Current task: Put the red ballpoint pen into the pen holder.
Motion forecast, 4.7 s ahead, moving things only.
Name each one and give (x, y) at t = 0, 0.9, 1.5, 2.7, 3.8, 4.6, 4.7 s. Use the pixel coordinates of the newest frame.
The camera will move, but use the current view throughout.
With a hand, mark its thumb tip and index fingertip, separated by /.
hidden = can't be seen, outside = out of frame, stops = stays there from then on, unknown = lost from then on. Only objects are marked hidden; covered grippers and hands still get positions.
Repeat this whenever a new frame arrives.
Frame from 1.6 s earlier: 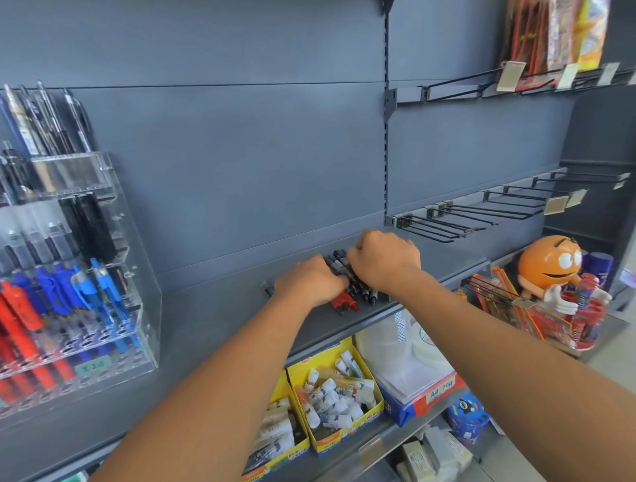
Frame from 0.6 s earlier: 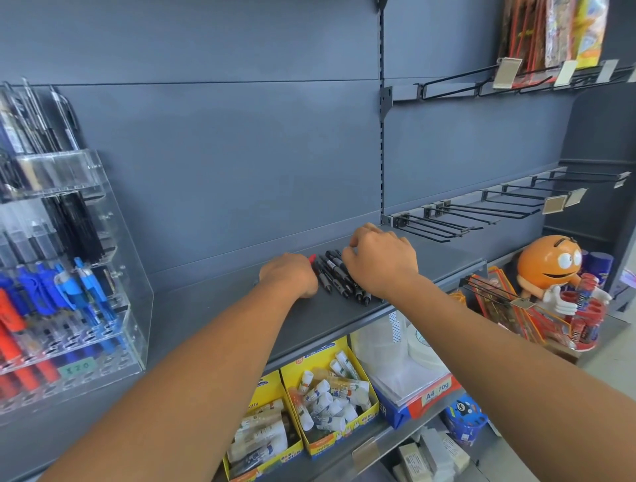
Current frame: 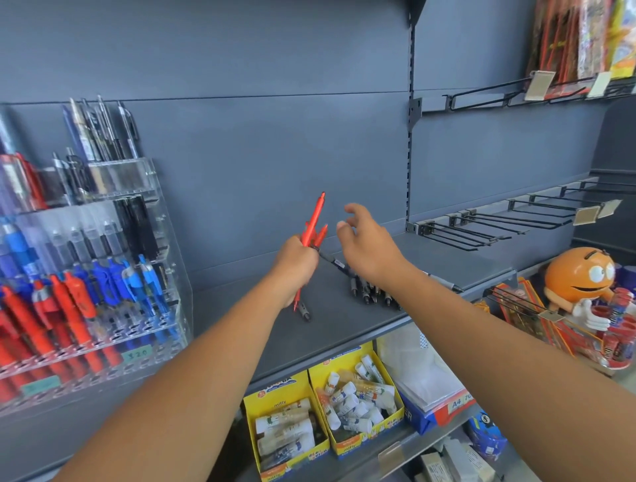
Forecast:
bunch of red pens: (309, 241) (281, 263) (227, 276) outside outside outside outside
red ballpoint pen: hidden hidden hidden hidden (72, 289) (65, 324) (64, 329)
left hand: (313, 250)/(320, 245) (289, 278)/(290, 262) (245, 277)/(242, 272) (13, 367)/(24, 372) outside outside outside
right hand: (339, 220)/(344, 205) (288, 215)/(277, 206) (259, 241)/(254, 223) (4, 339)/(15, 366) (73, 256)/(62, 224) outside outside

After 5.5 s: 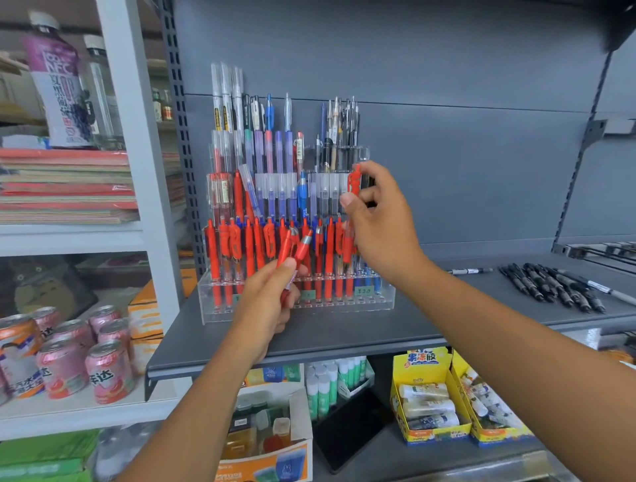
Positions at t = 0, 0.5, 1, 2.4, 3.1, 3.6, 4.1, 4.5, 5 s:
red ballpoint pen: (351, 216) (375, 216) (365, 231) hidden (364, 253) stops
red ballpoint pen: hidden hidden hidden (319, 241) (378, 227) (371, 250) stops
red ballpoint pen: hidden hidden hidden hidden (299, 250) (298, 252) (309, 251) (358, 217) (387, 223)
left hand: (290, 259)/(306, 272) (283, 273)/(294, 280) (292, 264)/(294, 283) (293, 257)/(311, 258) (290, 263)/(307, 268) (294, 266)/(308, 277) (312, 269)/(317, 270) (314, 281)/(306, 290) (316, 286)/(303, 297)
right hand: (346, 191)/(354, 165) (376, 200)/(379, 161) (365, 212)/(368, 180) (327, 215)/(321, 226) (383, 199)/(380, 172) (373, 227)/(367, 208) (302, 247)/(303, 254) (372, 186)/(367, 172) (392, 199)/(390, 172)

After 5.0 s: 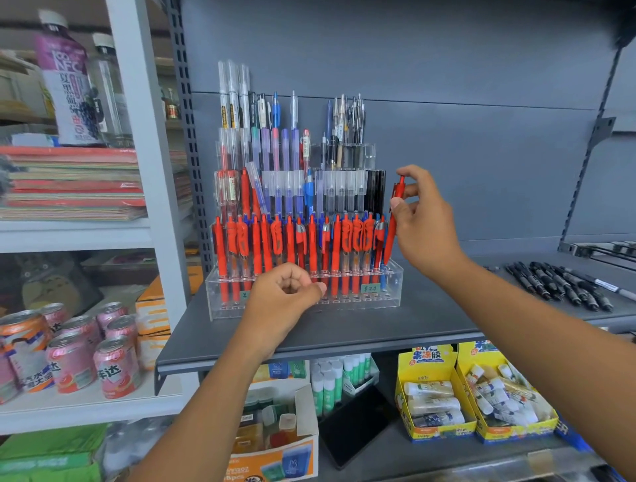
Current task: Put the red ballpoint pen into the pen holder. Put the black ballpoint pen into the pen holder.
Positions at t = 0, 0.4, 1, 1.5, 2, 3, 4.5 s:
red ballpoint pen: (394, 221) (388, 239) (389, 247) stops
bunch of black pens: (550, 282) (550, 282) (550, 282) (550, 282) (550, 282) (550, 282) (523, 285)
left hand: (323, 283)/(310, 294) (321, 283)/(308, 292) (323, 278)/(317, 282) (367, 273)/(353, 237) (484, 284)/(467, 270) (483, 267)/(473, 273) (535, 281)/(515, 274)
right hand: (399, 196)/(397, 169) (388, 217)/(383, 194) (385, 244)/(381, 218) (414, 269)/(414, 245) (526, 276)/(519, 260) (545, 271)/(538, 267) (585, 262)/(577, 259)

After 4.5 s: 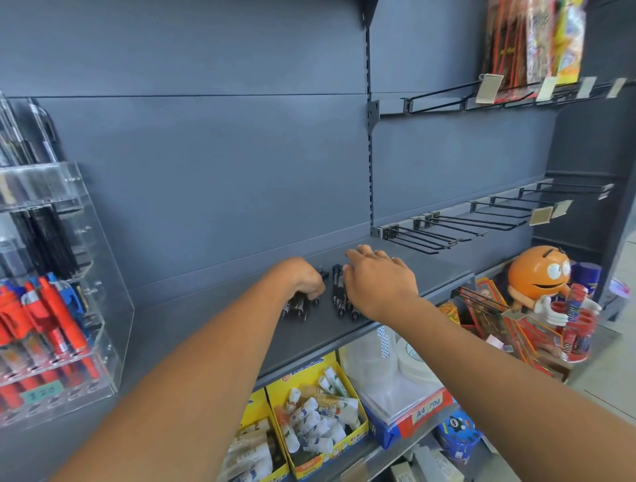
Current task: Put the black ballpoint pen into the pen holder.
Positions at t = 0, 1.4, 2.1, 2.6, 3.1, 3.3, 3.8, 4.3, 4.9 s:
bunch of black pens: (301, 301) (237, 284) (40, 359) outside outside outside outside outside outside
left hand: (310, 295)/(300, 287) (271, 292)/(272, 285) (125, 348)/(104, 339) outside outside outside outside outside outside
right hand: (347, 265)/(350, 258) (253, 237)/(238, 240) (152, 291)/(165, 271) outside outside outside outside outside outside

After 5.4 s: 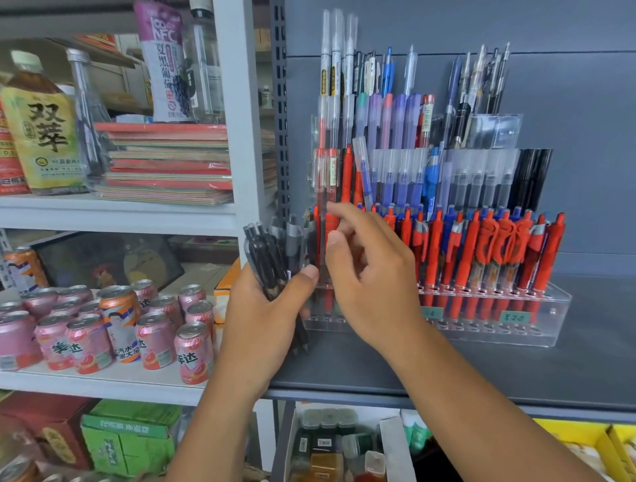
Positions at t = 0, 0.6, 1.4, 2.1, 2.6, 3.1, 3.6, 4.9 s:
bunch of black pens: (270, 266) (278, 271) (300, 272) (298, 271) (291, 267) stops
black ballpoint pen: hidden (329, 251) (363, 228) (332, 230) (327, 235) hidden hidden (329, 253)
black ballpoint pen: hidden hidden hidden hidden hidden hidden (323, 249) (373, 215)
left hand: (311, 266)/(309, 271) (319, 272)/(328, 260) (335, 284)/(325, 273) (314, 281)/(320, 273) (310, 281)/(312, 273) (315, 272)/(320, 268) (329, 272)/(329, 258) (327, 273)/(322, 259)
right hand: (338, 232)/(328, 205) (325, 255)/(319, 252) (369, 199)/(387, 156) (332, 229)/(336, 184) (323, 239)/(322, 210) (348, 240)/(332, 226) (316, 258)/(316, 238) (372, 202)/(391, 149)

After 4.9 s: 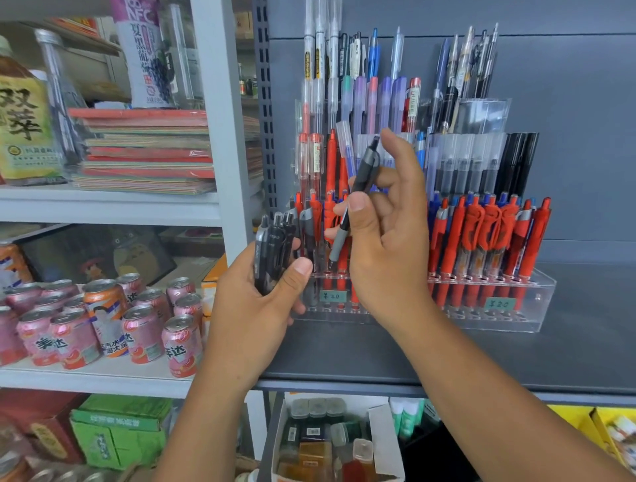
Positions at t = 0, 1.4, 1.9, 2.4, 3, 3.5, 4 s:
bunch of black pens: (273, 258) (279, 257) (277, 257) (286, 257) (294, 257) (288, 257) (285, 258)
black ballpoint pen: (355, 201) (330, 213) (325, 226) hidden hidden (328, 239) (328, 239)
black ballpoint pen: hidden hidden hidden hidden (322, 233) (367, 211) (389, 204)
left hand: (309, 261)/(303, 247) (312, 256)/(308, 254) (310, 254)/(309, 255) (322, 262)/(322, 263) (318, 255)/(325, 250) (317, 258)/(324, 249) (312, 256)/(319, 251)
right hand: (354, 187)/(372, 130) (322, 229)/(333, 166) (323, 231)/(323, 190) (339, 230)/(324, 217) (319, 237)/(321, 229) (383, 190)/(396, 171) (408, 183)/(423, 161)

